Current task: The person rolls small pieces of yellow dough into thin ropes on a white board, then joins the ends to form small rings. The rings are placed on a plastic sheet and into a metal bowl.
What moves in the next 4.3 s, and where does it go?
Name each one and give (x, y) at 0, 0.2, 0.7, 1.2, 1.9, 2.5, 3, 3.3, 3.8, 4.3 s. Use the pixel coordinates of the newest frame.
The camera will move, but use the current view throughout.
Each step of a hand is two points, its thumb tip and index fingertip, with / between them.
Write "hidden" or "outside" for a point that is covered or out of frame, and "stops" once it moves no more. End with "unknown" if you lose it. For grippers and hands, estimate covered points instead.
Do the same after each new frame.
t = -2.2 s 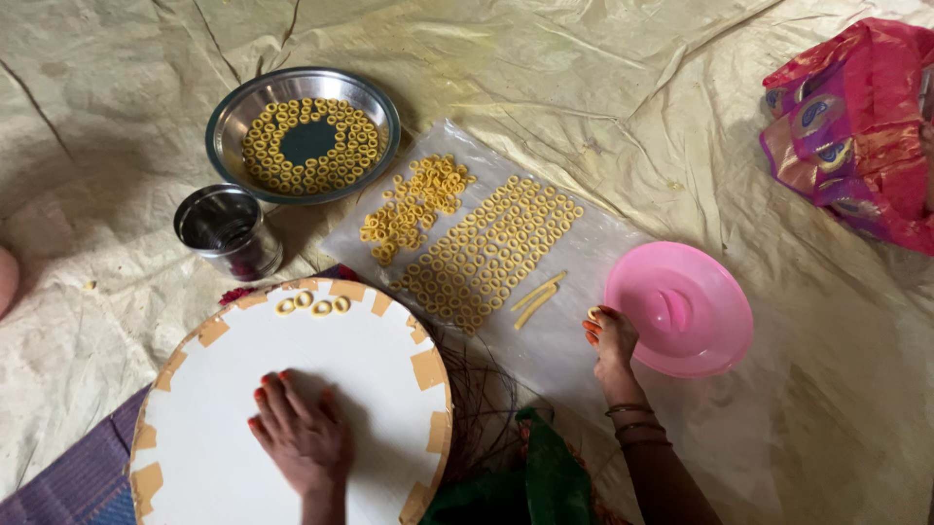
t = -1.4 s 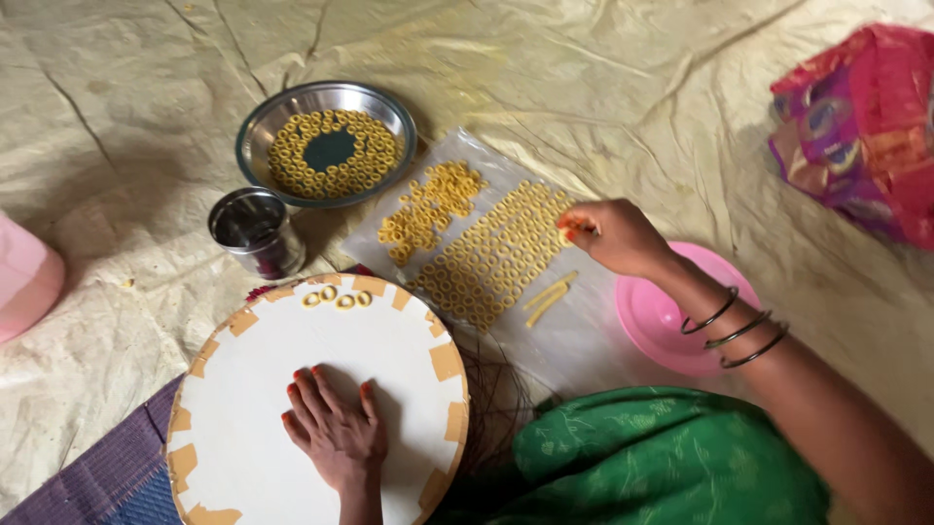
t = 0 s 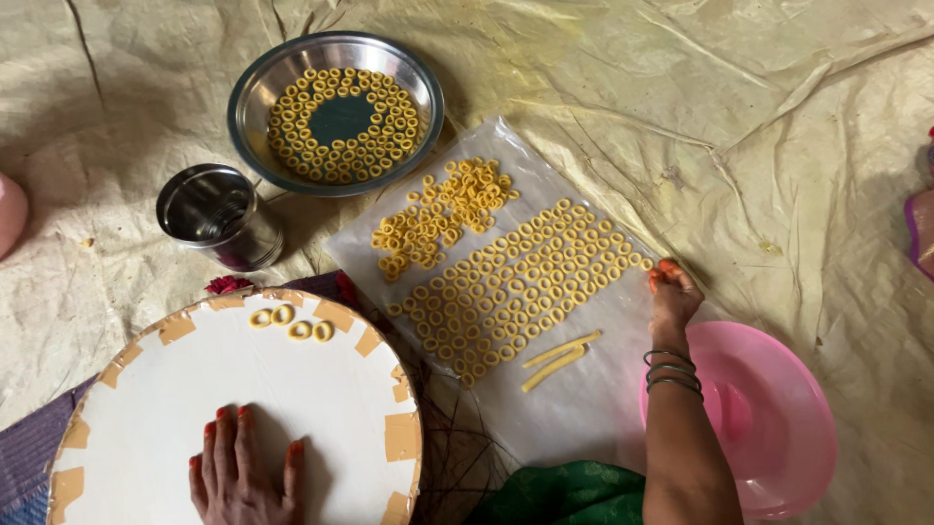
small yellow dough ring: (647, 264) (632, 278) stops
small yellow dough ring: (323, 331) (323, 331) (323, 331) (318, 339) (645, 279) (631, 276) (623, 285) (617, 292) stops
small yellow dough ring: (301, 330) (301, 330) (301, 330) (301, 330) (301, 330) (301, 330) (301, 330) (301, 330) (286, 348) (570, 278)
left hand: (299, 441)/(238, 409) (298, 443)/(237, 410) (297, 447)/(238, 410) (296, 445)/(235, 413) (285, 445)/(225, 412) (288, 447)/(228, 417) (281, 452)/(221, 416) (296, 450)/(235, 414) (295, 450)/(232, 417) (285, 450)/(223, 415)
right hand: (654, 271)/(659, 261) (656, 272)/(661, 260) (516, 255)/(513, 247) (317, 342)/(309, 325) (650, 273)/(656, 270) (642, 275)/(641, 271) (631, 274)/(630, 265) (470, 292)/(466, 286) (294, 344)/(295, 334) (569, 273)/(570, 266)

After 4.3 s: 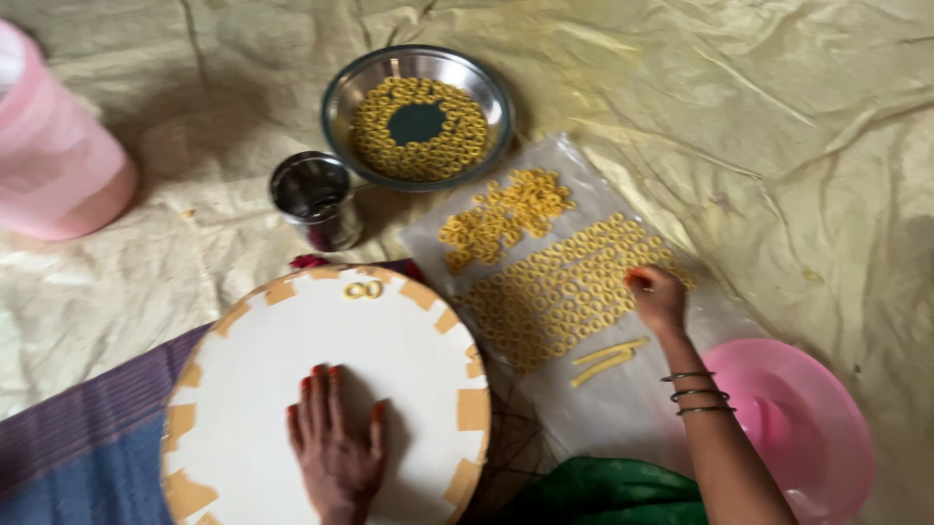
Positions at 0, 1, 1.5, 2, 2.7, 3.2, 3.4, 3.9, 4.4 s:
small yellow dough ring: (630, 281) (664, 304) stops
small yellow dough ring: (372, 289) (372, 289) (372, 289) (366, 295) (622, 304) (653, 314) (652, 311) stops
right hand: (628, 277)/(629, 271) (675, 300)/(679, 293) (553, 285)/(554, 277) (382, 301)/(375, 285) (617, 295)/(621, 289) (658, 308)/(658, 304) (659, 314)/(661, 309) (640, 308)/(644, 302) (397, 300)/(395, 291)

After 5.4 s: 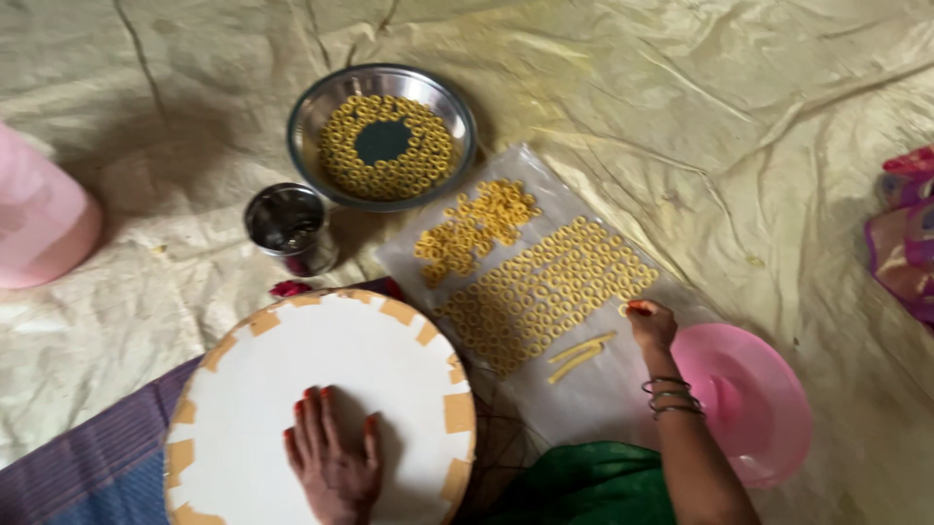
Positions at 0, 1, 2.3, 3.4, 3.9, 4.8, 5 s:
yellow dough rope: (582, 347) (582, 347) (541, 340) (382, 401) (365, 402) (365, 420) (350, 369)
left hand: (372, 419)/(323, 389) (371, 421)/(323, 393) (381, 417)/(332, 389) (216, 439)/(228, 400) (166, 448)/(214, 396) stops
right hand: (622, 302)/(629, 299) (611, 320)/(611, 311) (553, 325)/(561, 310) (409, 388)/(407, 376) (291, 431)/(289, 373) (292, 478)/(292, 415) (255, 366)/(260, 311)

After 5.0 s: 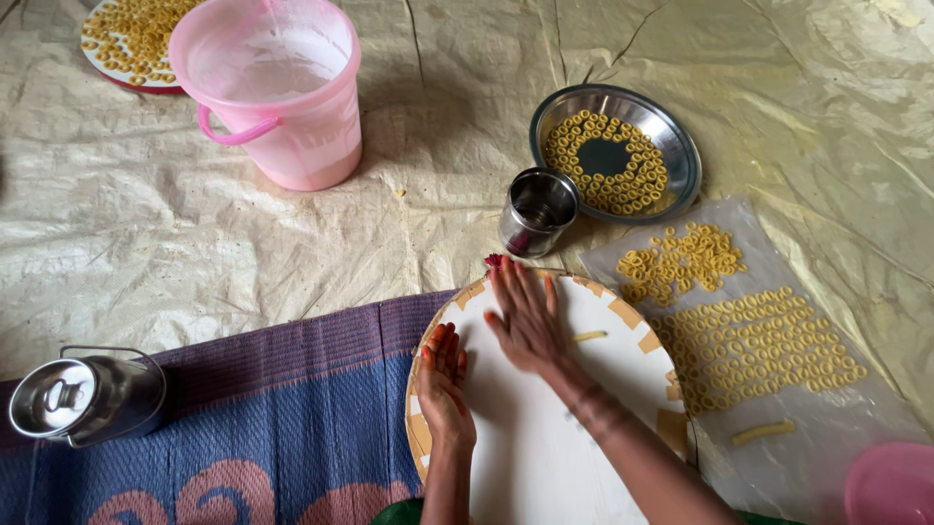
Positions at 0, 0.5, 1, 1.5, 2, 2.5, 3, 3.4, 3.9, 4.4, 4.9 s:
yellow dough rope: (562, 341) (572, 401) (554, 341) (566, 396) (550, 347) (556, 394) (544, 357) (539, 371) (551, 398) (546, 365) (549, 375)
left hand: (422, 350)/(442, 328) (416, 353)/(433, 330) (409, 350)/(427, 326) (408, 349)/(425, 325) (394, 349)/(417, 323) (397, 347)/(416, 323) (399, 346)/(417, 321) (400, 346)/(417, 321) (405, 346)/(418, 323) stops
right hand: (487, 312)/(499, 268) (501, 451)/(510, 391) (474, 323)/(478, 279) (497, 442)/(495, 388) (466, 332)/(472, 286) (484, 443)/(482, 390) (458, 351)/(463, 304) (514, 354)/(516, 306) (541, 407)/(540, 353) (530, 349)/(540, 300) (551, 363)/(549, 316)

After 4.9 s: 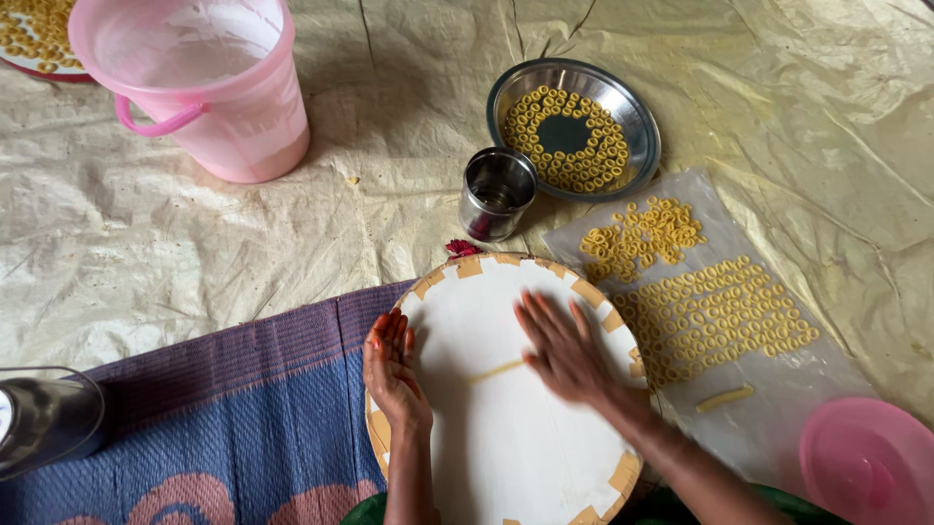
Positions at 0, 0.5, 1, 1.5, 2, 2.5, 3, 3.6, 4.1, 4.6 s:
yellow dough rope: (522, 363) (535, 375) (530, 338) (539, 384) (510, 329) (530, 387) (512, 340) (511, 346) (520, 397) (501, 331)
left hand: (373, 341)/(385, 316) (373, 341)/(386, 317) (374, 341)/(385, 316) (372, 338)/(384, 314) (370, 341)/(384, 314) (371, 336)/(388, 311) (353, 344)/(375, 318) (337, 350)/(363, 322) stops
right hand: (523, 351)/(520, 303) (541, 378)/(545, 325) (524, 308)/(534, 261) (552, 399)/(558, 346) (453, 295)/(469, 248) (483, 430)/(490, 367) (432, 324)/(441, 273) (422, 333)/(436, 283) (445, 459)/(444, 394) (416, 305)/(419, 252)

